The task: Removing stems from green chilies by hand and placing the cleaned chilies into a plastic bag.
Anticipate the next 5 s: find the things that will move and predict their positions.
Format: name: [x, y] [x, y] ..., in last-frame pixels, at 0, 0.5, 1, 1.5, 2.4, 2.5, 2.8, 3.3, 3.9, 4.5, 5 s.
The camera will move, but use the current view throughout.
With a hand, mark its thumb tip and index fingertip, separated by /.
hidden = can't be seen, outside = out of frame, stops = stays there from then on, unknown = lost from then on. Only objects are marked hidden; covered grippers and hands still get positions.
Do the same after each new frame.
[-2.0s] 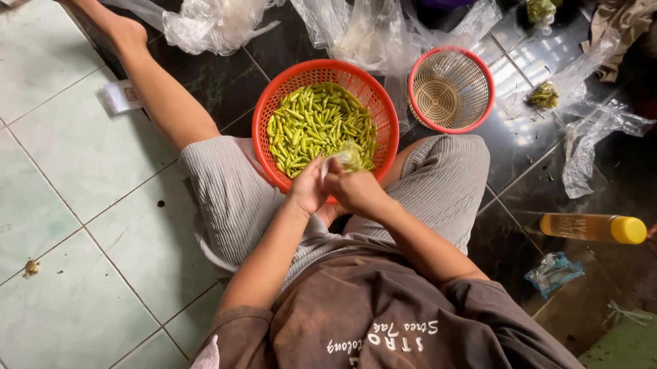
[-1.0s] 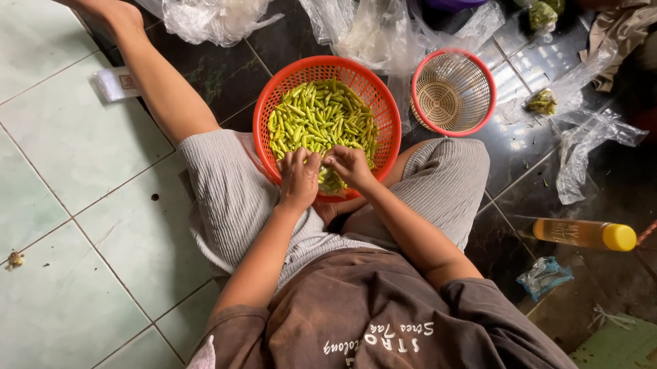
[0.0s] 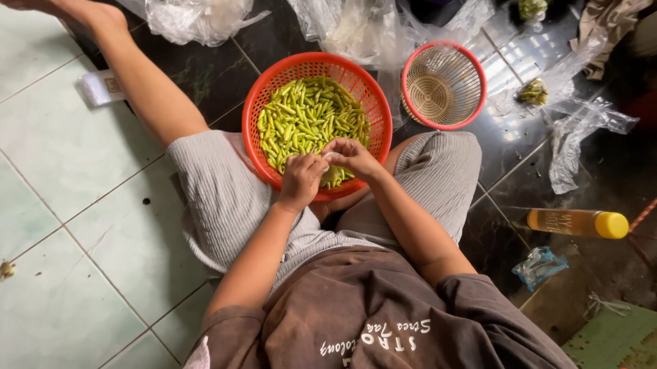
small filled bag of green chilies: [333, 172] [321, 174] [326, 167] [323, 171] [341, 167] [402, 114] [434, 91] stops
small narrow clear plastic bag: hidden hidden hidden hidden hidden hidden hidden hidden hidden [294, 98] [335, 133]
large crumpled clear plastic pack of bags: [361, 30] [361, 30] [361, 30] [361, 30] [361, 30] [361, 30] [361, 30] [361, 30] [348, 7] [211, 74] [195, 84]
left hand: [327, 166]/[327, 168] [312, 156]/[314, 159] [313, 160]/[317, 154] [308, 158]/[311, 155] [297, 146]/[297, 150] [285, 145]/[284, 145] [295, 154]/[294, 149] [305, 141]/[305, 137] [320, 145]/[319, 143] [299, 151]/[298, 154] [267, 136]/[247, 128]
right hand: [324, 160]/[321, 151] [311, 165]/[311, 156] [317, 157]/[321, 136] [314, 154]/[320, 137] [337, 143]/[341, 152] [412, 94]/[403, 95] [426, 83]/[442, 41] [381, 64]/outside [371, 25]/[380, 6] [235, 112]/[219, 106] [269, 186]/[265, 169]

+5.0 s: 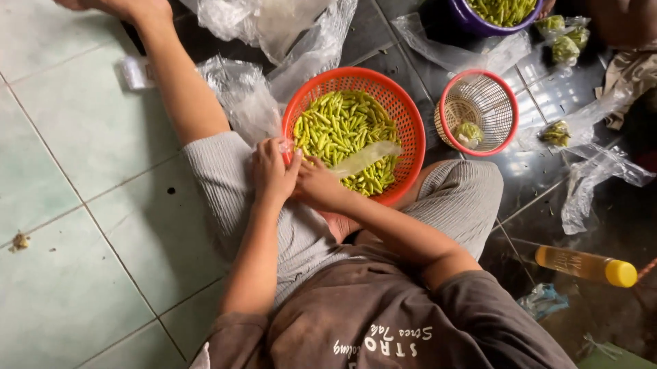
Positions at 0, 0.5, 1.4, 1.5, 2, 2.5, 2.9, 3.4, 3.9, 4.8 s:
small narrow clear plastic bag: [364, 158] [340, 173] [330, 130] [337, 117] [330, 112] [334, 111] [326, 113] [370, 136] [317, 135] [328, 129]
large crumpled clear plastic pack of bags: [247, 100] [235, 118] stops
left hand: [300, 153]/[283, 142] [337, 171]/[333, 156] [270, 126]/[268, 127] [304, 140]/[299, 142] [326, 163]/[324, 161] [314, 154]/[314, 157] [341, 166]/[334, 167] [339, 183]/[337, 183] [329, 159]/[327, 153] [324, 162]/[326, 163]
right hand: [292, 199]/[291, 183] [331, 164]/[335, 161] [374, 130]/[397, 120] [355, 143]/[367, 131] [338, 157]/[339, 157] [352, 147]/[351, 151] [341, 156]/[342, 155] [384, 119]/[394, 114] [330, 179]/[330, 147] [342, 157]/[340, 151]

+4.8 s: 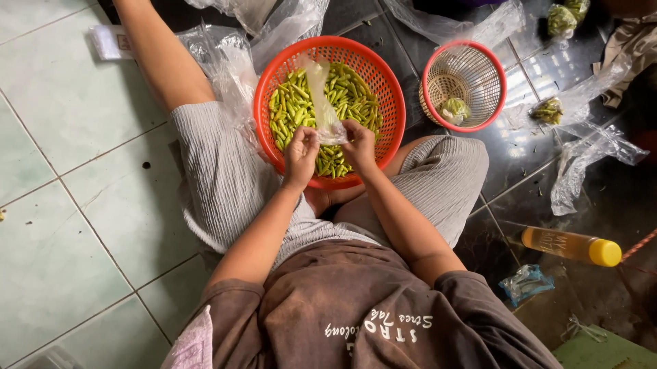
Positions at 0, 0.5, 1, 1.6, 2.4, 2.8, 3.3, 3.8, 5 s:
small narrow clear plastic bag: [322, 103] [336, 128] [309, 125] [311, 122] [325, 133] [321, 134] [337, 130] [314, 113] [329, 124]
right hand: [336, 133]/[334, 127] [325, 149]/[326, 151] [331, 133]/[341, 133] [336, 135]/[339, 125] [335, 140]/[338, 134] [335, 144]/[328, 143] [351, 134]/[344, 128] [345, 169]/[350, 135] [361, 127]/[358, 118]

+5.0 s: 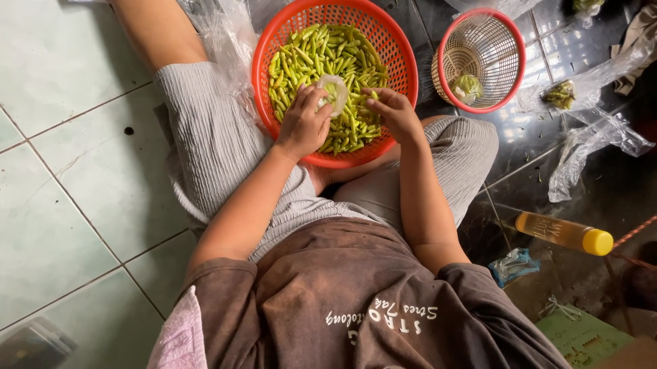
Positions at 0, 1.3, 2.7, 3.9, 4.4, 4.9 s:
small narrow clear plastic bag: [332, 94] [330, 95] [320, 89] [318, 98] [326, 96] [327, 90]
right hand: [366, 101]/[363, 89] [335, 98]/[336, 81] [348, 108]/[349, 99] [330, 109]/[324, 94] [333, 106]/[336, 88] [333, 101]/[340, 92]

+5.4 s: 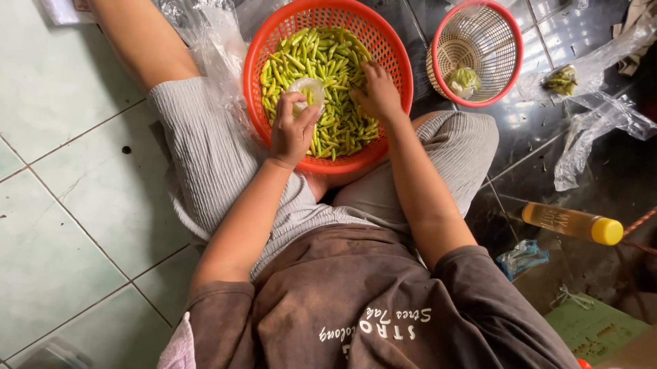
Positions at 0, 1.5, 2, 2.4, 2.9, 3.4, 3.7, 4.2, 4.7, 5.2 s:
left hand: [317, 113]/[319, 109] [323, 113]/[320, 113] [324, 118]/[322, 116] [325, 118]/[319, 122] [323, 113]/[317, 116] [322, 113]/[318, 116] [322, 114]/[321, 115] [321, 109]/[317, 112] [307, 109]/[308, 107] [304, 105]/[303, 103]
right hand: [355, 93]/[363, 61] [323, 102]/[317, 82] [323, 111]/[316, 99] [324, 107]/[320, 96] [330, 98]/[320, 86] [319, 93]/[328, 86] [329, 79]/[321, 75] [322, 98]/[328, 84] [359, 58]/[362, 42] [325, 64]/[347, 41]

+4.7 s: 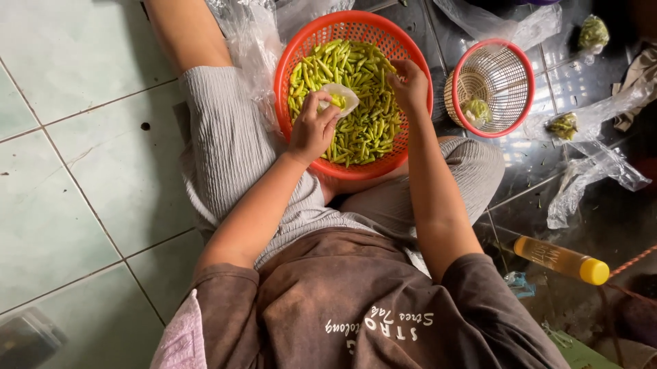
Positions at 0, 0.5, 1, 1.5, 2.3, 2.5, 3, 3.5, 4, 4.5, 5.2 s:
right hand: [388, 76]/[393, 62] [352, 76]/[376, 59] [360, 117]/[362, 99] [375, 133]/[366, 118] [371, 98]/[373, 87] [355, 102]/[357, 88] [363, 141]/[363, 128] [363, 111]/[367, 92] [352, 95]/[351, 86] [359, 123]/[355, 107] [374, 99]/[378, 83]

